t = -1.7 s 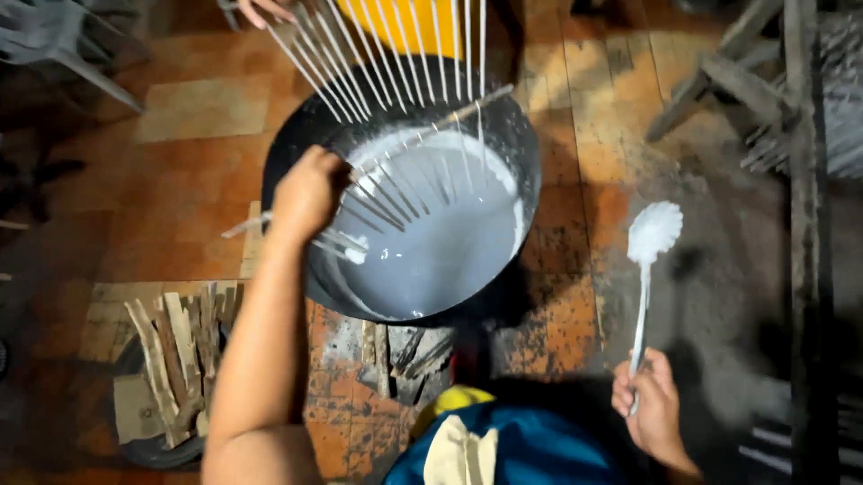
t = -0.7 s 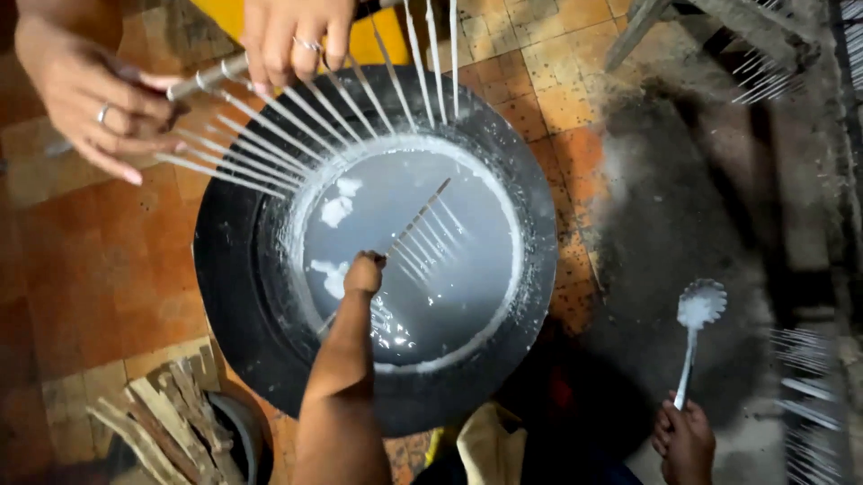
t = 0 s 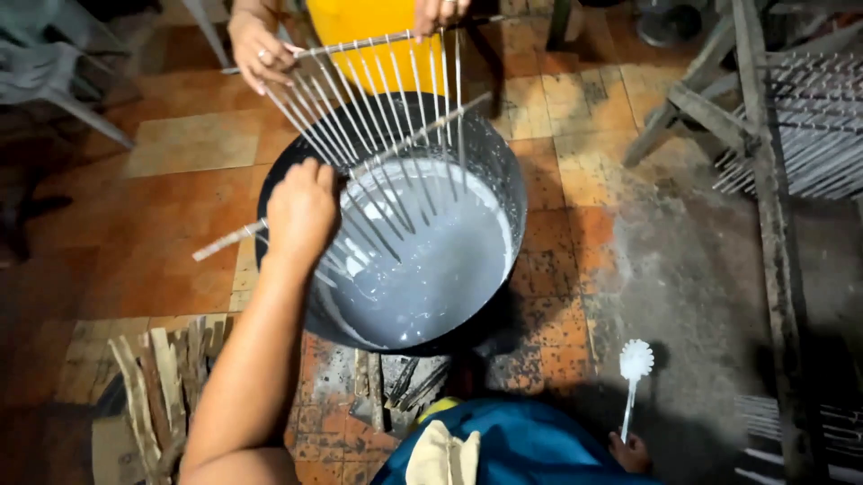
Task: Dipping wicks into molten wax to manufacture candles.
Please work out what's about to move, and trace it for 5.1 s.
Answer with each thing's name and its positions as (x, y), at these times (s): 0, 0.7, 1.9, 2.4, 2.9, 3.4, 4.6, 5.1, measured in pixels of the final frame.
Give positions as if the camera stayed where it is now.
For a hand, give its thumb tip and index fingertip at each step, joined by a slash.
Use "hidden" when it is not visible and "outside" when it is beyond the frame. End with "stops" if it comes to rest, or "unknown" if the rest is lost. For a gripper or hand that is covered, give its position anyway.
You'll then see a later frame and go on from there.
wooden rod with hanging candles: (364, 191) (336, 162) (265, 93) (278, 98) (333, 156) (378, 212) (403, 262) (375, 217)
wax-coated toothed ladle: (632, 388) (715, 103) hidden hidden hidden (624, 127) (637, 402) (628, 404)
left hand: (327, 184)/(323, 189) (273, 133)/(247, 120) outside (19, 86)/(15, 74) (268, 142)/(252, 99) (348, 207)/(344, 201) (388, 259)/(388, 259) (349, 211)/(344, 204)
right hand: (610, 427)/(618, 427) (674, 186)/(664, 154) outside outside outside (627, 158)/(640, 149) (620, 431)/(617, 429) (614, 422)/(608, 428)

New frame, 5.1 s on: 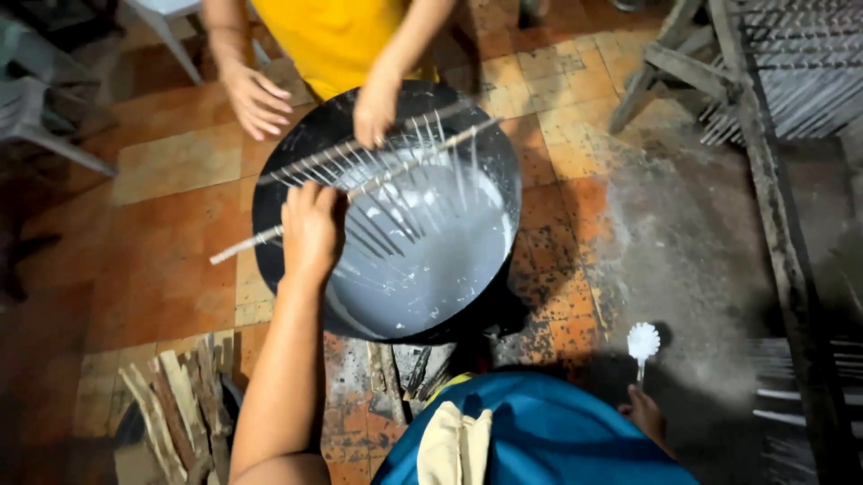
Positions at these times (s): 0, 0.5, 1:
left hand: (344, 203)/(338, 197) (319, 196)/(306, 195) (299, 193)/(291, 186)

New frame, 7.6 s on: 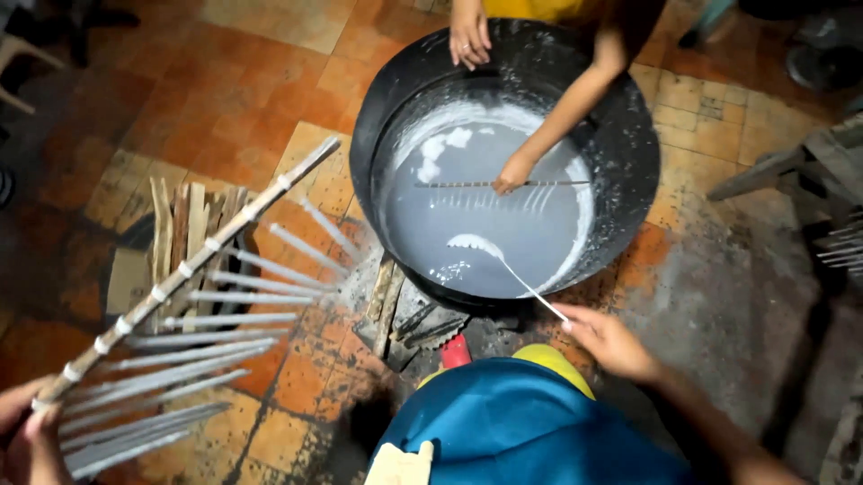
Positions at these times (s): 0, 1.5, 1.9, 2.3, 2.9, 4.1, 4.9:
wooden rod with hanging candles: (202, 303) (518, 171) (496, 221) (497, 214) (497, 206) (525, 176) (619, 85)
wax-coated toothed ladle: (512, 272) (716, 336) (695, 331) (694, 342) (677, 351) outside outside
left hand: (43, 408)/(56, 385) (486, 160)/(487, 156) (479, 210)/(478, 214) (481, 204)/(480, 209) (480, 196)/(479, 200) (500, 163)/(492, 160) (597, 13)/outside
right hand: (565, 326)/(551, 306) (681, 420)/(677, 390) (660, 401)/(657, 379) (659, 398)/(656, 383) (640, 405)/(641, 394) (764, 330)/(773, 308) outside

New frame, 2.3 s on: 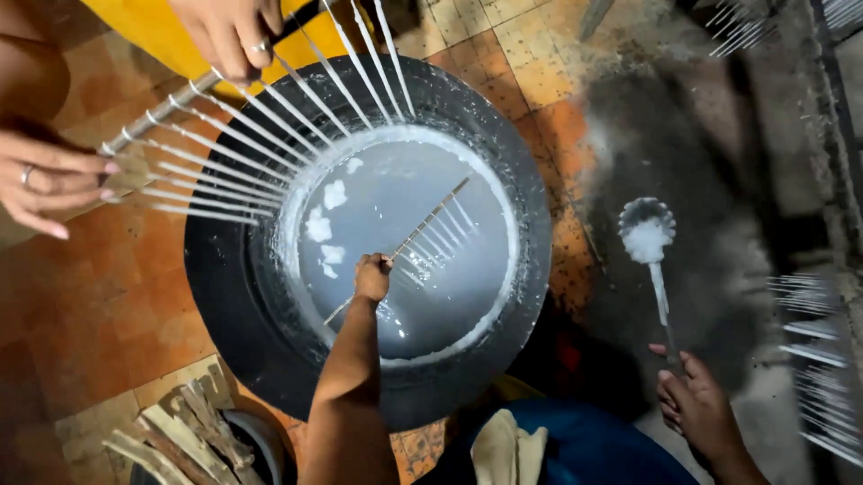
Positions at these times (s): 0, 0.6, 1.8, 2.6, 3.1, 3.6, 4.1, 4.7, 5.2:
wooden rod with hanging candles: (410, 253) (405, 240) (395, 281) outside outside (283, 484) (280, 405) (277, 459) (328, 428)
wax-coated toothed ladle: (658, 286) (649, 295) (758, 179) hidden hidden hidden hidden outside (466, 108)
left hand: (389, 259)/(392, 260) (383, 246)/(386, 247) (361, 295)/(353, 292) outside unknown
right hand: (664, 371)/(652, 348) (653, 382)/(646, 359) (715, 303)/(709, 281) (670, 293)/(657, 281) unknown

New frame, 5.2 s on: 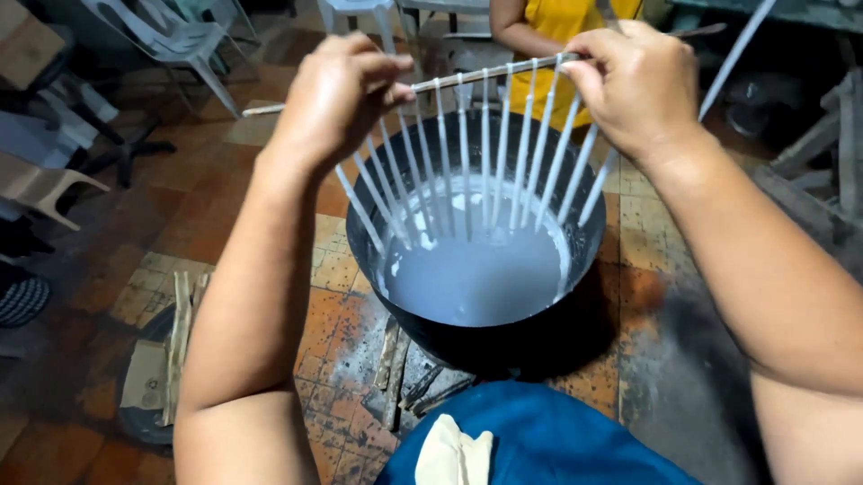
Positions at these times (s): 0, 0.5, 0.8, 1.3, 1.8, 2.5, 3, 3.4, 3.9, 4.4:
wooden rod with hanging candles: (472, 128) (462, 167) (469, 205) (468, 261) (464, 257) (475, 144) (478, 78) (483, 99) (482, 143) (481, 189)
wax-coated toothed ladle: (605, 12) (615, 72) (675, 179) (701, 325) (690, 339) (720, 314) (740, 330) (776, 373) (797, 427) (761, 389)
left hand: (413, 99)/(412, 64) (427, 145)/(426, 143) (434, 204)/(428, 203) (448, 254)/(445, 256) (450, 253)/(451, 255) (438, 128)/(436, 130) (432, 27)/(419, 33) (436, 47)/(425, 51) (447, 103)/(438, 105) (455, 174)/(451, 176)
right hand: (567, 63)/(569, 48) (591, 156)/(594, 122) (645, 287)/(659, 250) (649, 401)/(695, 372) (632, 418)/(688, 392) (671, 391)/(727, 363) (693, 417)/(749, 386) (730, 463)/(792, 432) outside/(809, 484) (717, 477)/(773, 448)

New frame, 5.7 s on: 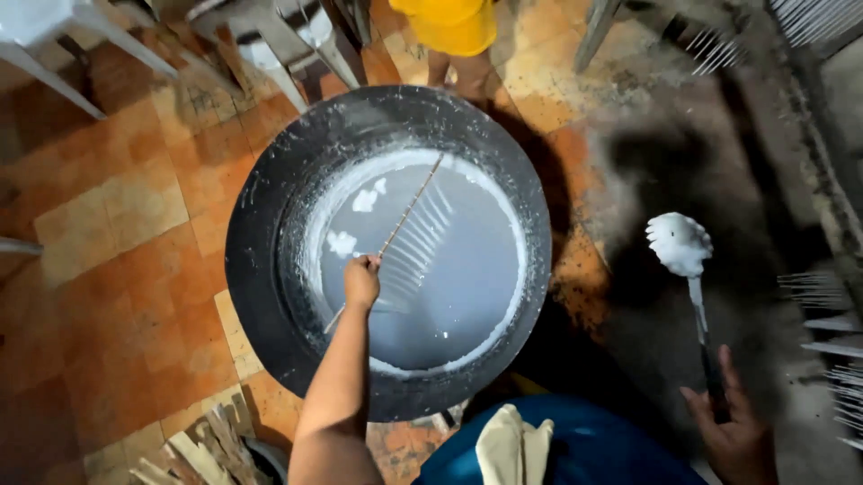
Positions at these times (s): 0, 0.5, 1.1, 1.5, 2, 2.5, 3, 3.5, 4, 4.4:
wooden rod with hanging candles: (402, 249) (353, 231) (357, 235) (401, 192) (780, 208) outside outside outside outside outside
wax-coated toothed ladle: (697, 299) (815, 401) outside outside outside hidden hidden hidden hidden hidden
left hand: (377, 258)/(381, 262) (312, 224)/(304, 222) (271, 210)/(257, 209) (311, 168)/(302, 166) (771, 147)/(775, 103) outside outside unknown
right hand: (687, 399)/(726, 350) outside/(827, 463) outside outside outside unknown

